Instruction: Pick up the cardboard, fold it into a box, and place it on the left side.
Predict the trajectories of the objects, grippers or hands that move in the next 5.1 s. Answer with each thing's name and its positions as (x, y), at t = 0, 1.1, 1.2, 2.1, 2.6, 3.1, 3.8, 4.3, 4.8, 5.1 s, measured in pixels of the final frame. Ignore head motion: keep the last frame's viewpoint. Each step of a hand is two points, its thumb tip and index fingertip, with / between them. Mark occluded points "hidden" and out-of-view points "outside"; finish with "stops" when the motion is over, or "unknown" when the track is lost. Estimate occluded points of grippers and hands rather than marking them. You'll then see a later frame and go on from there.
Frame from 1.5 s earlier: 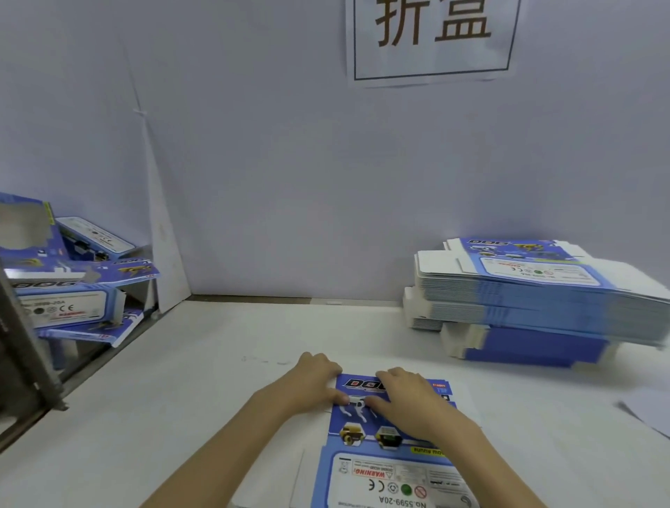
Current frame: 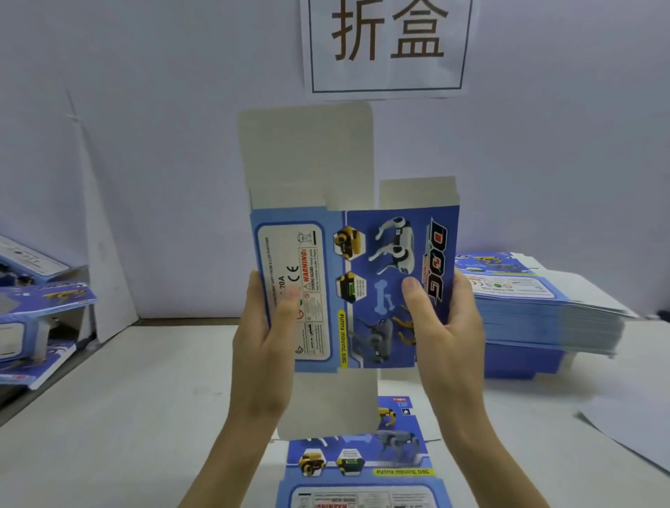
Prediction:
blue robot dog cardboard box: (354, 288) (348, 307) (348, 308) (353, 311) (350, 307) (360, 317) (381, 293) (370, 311) (370, 309) (357, 322)
left hand: (291, 289)/(293, 260) (307, 314)/(305, 301) (305, 315)/(303, 300) (326, 315)/(317, 298) (313, 317)/(308, 302) (335, 327)/(303, 261) (339, 367)/(308, 258) (343, 386)/(318, 261) (345, 296)/(323, 259) (314, 315)/(316, 333)
right hand: (411, 279)/(421, 263) (407, 301)/(396, 290) (408, 299)/(397, 289) (422, 295)/(410, 275) (408, 297)/(420, 246) (385, 329)/(375, 290) (454, 311)/(389, 281) (422, 326)/(406, 338) (424, 305)/(440, 338) (404, 305)/(421, 336)

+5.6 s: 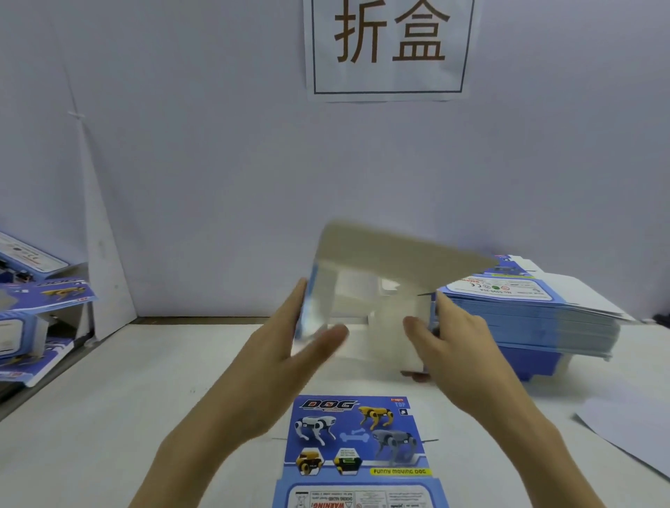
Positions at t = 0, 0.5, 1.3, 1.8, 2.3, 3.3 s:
blue robot dog cardboard box: (372, 304) (380, 297) (361, 310) (360, 319) (352, 318) (349, 318)
left hand: (349, 329)/(325, 278) (325, 320)/(317, 286) (372, 337)/(305, 243) (387, 408)/(325, 239) (389, 381)/(316, 242) (379, 403)/(337, 251)
right hand: (412, 313)/(412, 327) (424, 276)/(417, 304) (482, 253)/(463, 256) (411, 301)/(389, 304) (469, 270)/(475, 240) (466, 265)/(453, 238)

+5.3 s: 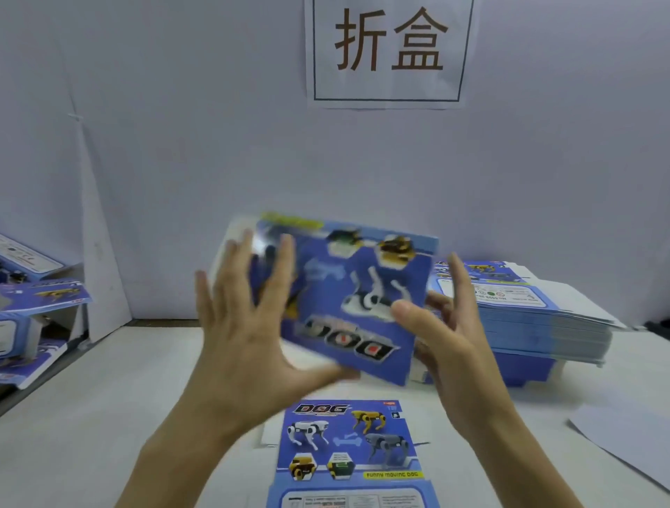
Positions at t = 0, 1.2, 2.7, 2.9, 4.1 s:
blue robot dog cardboard box: (335, 296) (365, 390) (350, 394) (351, 392) (355, 405)
left hand: (364, 373)/(288, 228) (359, 401)/(332, 333) (297, 342)/(302, 312) (298, 353)/(291, 322) (332, 418)/(322, 362)
right hand: (393, 312)/(440, 240) (405, 344)/(388, 323) (394, 349)/(388, 332) (396, 347)/(393, 331) (357, 284)/(367, 290)

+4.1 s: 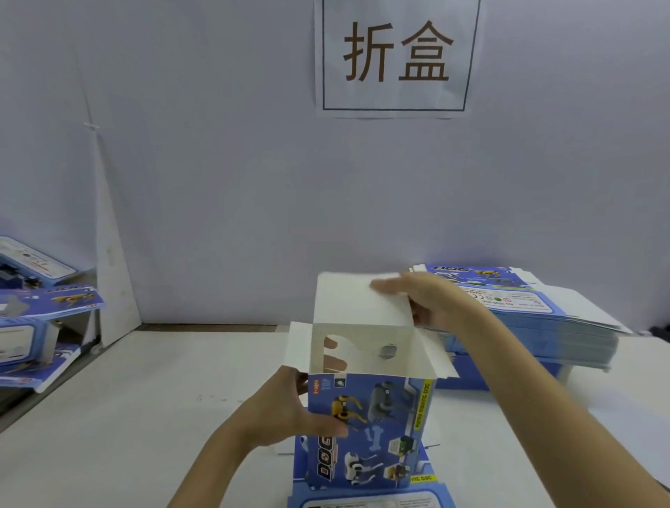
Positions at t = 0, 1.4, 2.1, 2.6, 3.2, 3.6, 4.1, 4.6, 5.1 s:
blue robot dog cardboard box: (366, 408) (363, 409) (321, 311) (342, 313) (349, 314) (322, 303) (43, 226) stops
blue robot dog cardboard box: (368, 494) (368, 494) (368, 494) (368, 494) (368, 494) (368, 494) (368, 494) (367, 493) (360, 297)
left hand: (345, 421)/(333, 366) (354, 417)/(333, 359) (305, 332)/(309, 322) (305, 318)/(318, 324) (313, 326)/(324, 327) (280, 343)/(288, 312) (205, 320)/(207, 310) (339, 436)/(320, 403) (234, 267)/(238, 275)
right hand: (366, 290)/(376, 296) (357, 269)/(355, 280) (391, 299)/(405, 249) (365, 328)/(395, 273) (376, 335)/(398, 271) (354, 343)/(376, 288) (333, 388)/(325, 363) (354, 473)/(347, 419) (429, 303)/(469, 250)

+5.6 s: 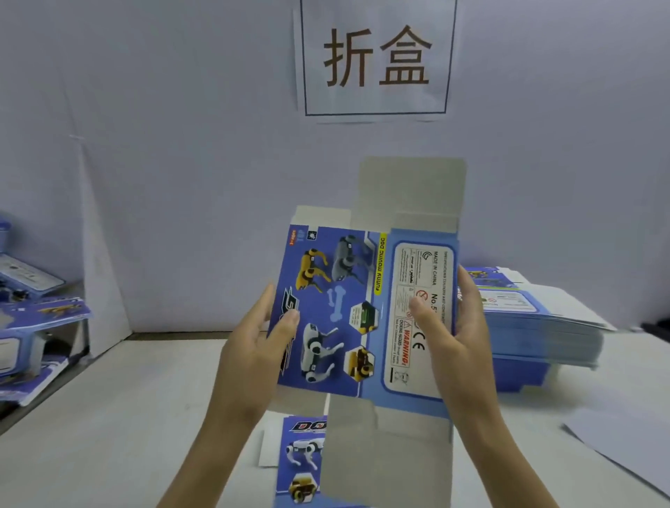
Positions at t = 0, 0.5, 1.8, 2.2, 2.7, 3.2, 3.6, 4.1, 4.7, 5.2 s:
blue robot dog cardboard box: (364, 314) (356, 315) (433, 357) (391, 347) (359, 341) (340, 372) (317, 349) (328, 335) (335, 336) (338, 338)
left hand: (294, 312)/(284, 280) (303, 317)/(275, 269) (348, 363)/(317, 286) (312, 363)/(316, 364) (267, 332)/(275, 320) (325, 469)/(333, 310) (338, 402)/(317, 317) (296, 330)/(288, 312) stops
right hand: (414, 302)/(446, 259) (409, 307)/(456, 250) (464, 287)/(471, 299) (455, 301)/(434, 293) (443, 324)/(452, 340) (390, 367)/(368, 359) (367, 327)/(354, 327) (391, 311)/(388, 308) (397, 313)/(392, 312) (388, 311)/(391, 307)

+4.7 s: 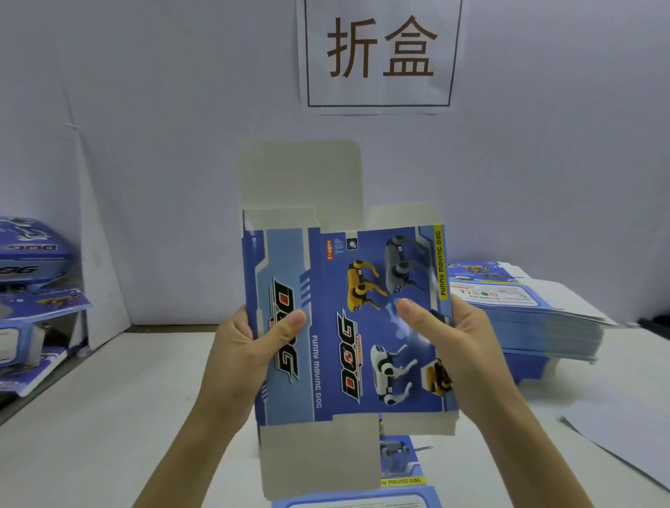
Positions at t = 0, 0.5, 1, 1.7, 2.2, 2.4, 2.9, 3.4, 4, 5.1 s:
blue robot dog cardboard box: (351, 323) (349, 326) (362, 314) (362, 327) (371, 345) (364, 329) (355, 329) (365, 337) (333, 333) (339, 317)
left hand: (296, 318)/(286, 303) (300, 317)/(289, 305) (330, 385)/(306, 286) (342, 392)/(325, 301) (354, 407)/(348, 316) (339, 392)/(319, 301) (324, 385)/(310, 294) (340, 334)/(330, 278) (277, 323)/(277, 351) (344, 394)/(296, 261)
right hand: (404, 305)/(397, 305) (393, 304)/(396, 299) (475, 261)/(408, 263) (437, 291)/(407, 311) (432, 331)/(424, 291) (435, 286)/(406, 297) (393, 312)/(388, 337) (421, 311)/(429, 348) (383, 320)/(390, 353) (443, 272)/(432, 265)

